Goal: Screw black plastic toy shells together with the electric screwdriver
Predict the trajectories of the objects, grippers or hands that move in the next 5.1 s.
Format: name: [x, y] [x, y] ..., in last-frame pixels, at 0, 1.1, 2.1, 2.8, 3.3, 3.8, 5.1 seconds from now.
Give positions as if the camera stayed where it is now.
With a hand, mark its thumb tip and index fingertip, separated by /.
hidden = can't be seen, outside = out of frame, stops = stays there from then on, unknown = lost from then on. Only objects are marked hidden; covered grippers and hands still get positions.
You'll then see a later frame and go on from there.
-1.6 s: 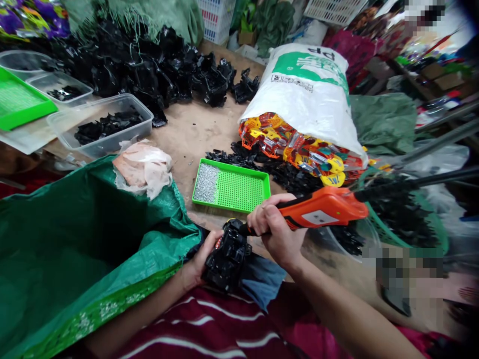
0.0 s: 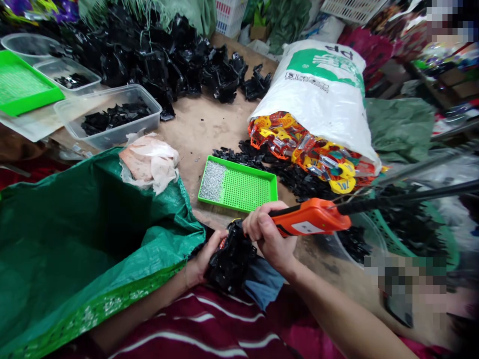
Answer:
black toy car with orange and yellow top: [231, 258] [231, 260] [232, 263] [222, 250] [180, 214] hidden hidden
orange electric screwdriver: [299, 220] [384, 157] [284, 84] stops
left hand: [227, 231]/[238, 243] [230, 234]/[241, 255] [226, 238]/[237, 253] [213, 229]/[238, 241] [240, 276]/[248, 274] [226, 237]/[231, 234] [213, 222]/[208, 205]
right hand: [259, 213]/[265, 217] [322, 189]/[350, 163] [261, 247]/[256, 228] [237, 291]/[224, 277] [225, 208]/[219, 196] [196, 238]/[184, 227] [276, 194]/[270, 196]

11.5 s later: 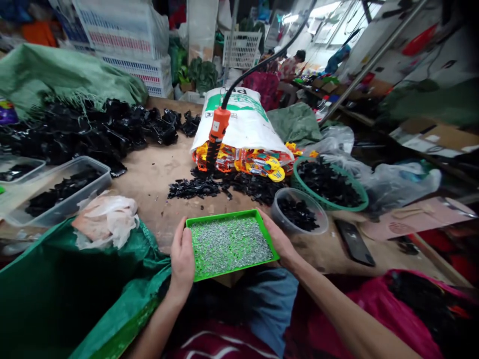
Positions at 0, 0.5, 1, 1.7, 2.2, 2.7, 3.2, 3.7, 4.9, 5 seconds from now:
green perforated tray of screws: [230, 244] [223, 235] [230, 232] [229, 233] [228, 231] [229, 231] [225, 232] [228, 230] [225, 230] [224, 230]
right hand: [264, 217]/[256, 210] [247, 234]/[247, 219] [201, 258]/[204, 235] [226, 230]/[231, 215] [230, 264]/[215, 244] [220, 247]/[219, 229] [235, 237]/[226, 223] [204, 243]/[200, 225] [239, 235]/[229, 220] [238, 230]/[233, 214]

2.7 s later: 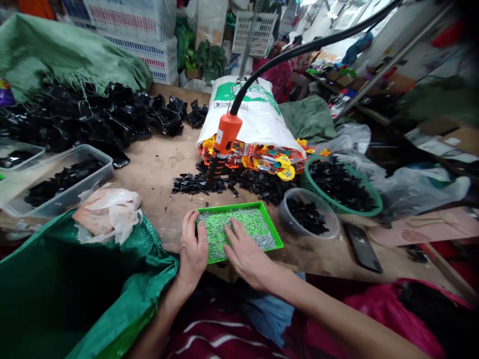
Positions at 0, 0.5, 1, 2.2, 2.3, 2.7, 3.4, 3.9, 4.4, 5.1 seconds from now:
right hand: [225, 247]/[225, 227] [241, 237]/[233, 221] [210, 242]/[205, 222] [246, 236]/[235, 218] [245, 230]/[240, 213] [212, 243]/[208, 222] [248, 250]/[241, 240] [214, 257]/[205, 234] [239, 233]/[241, 216] [247, 256]/[232, 247]

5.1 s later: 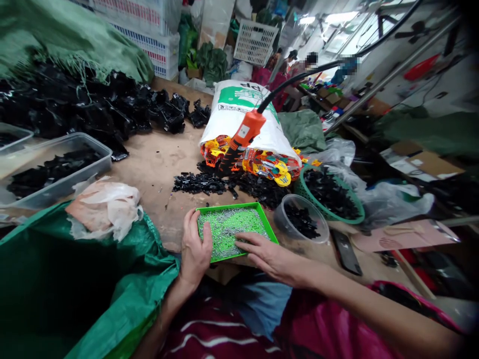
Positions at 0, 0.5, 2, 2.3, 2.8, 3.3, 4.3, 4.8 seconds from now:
right hand: [250, 257]/[234, 247] [245, 244]/[245, 243] [252, 264]/[224, 253] [232, 260]/[204, 253] [216, 233]/[198, 220] [253, 258]/[229, 248] [218, 266]/[204, 241] [225, 258]/[212, 237]

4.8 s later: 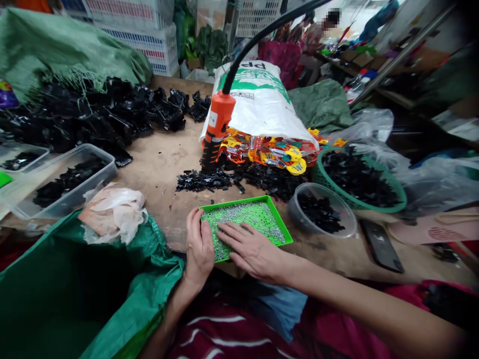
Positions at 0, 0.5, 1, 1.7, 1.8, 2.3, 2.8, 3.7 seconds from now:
right hand: [230, 257]/[216, 236] [235, 254]/[221, 233] [224, 281]/[211, 253] [251, 259]/[242, 236] [251, 257]/[241, 236] [234, 259]/[222, 235] [261, 240]/[254, 219] [259, 232]/[260, 215]

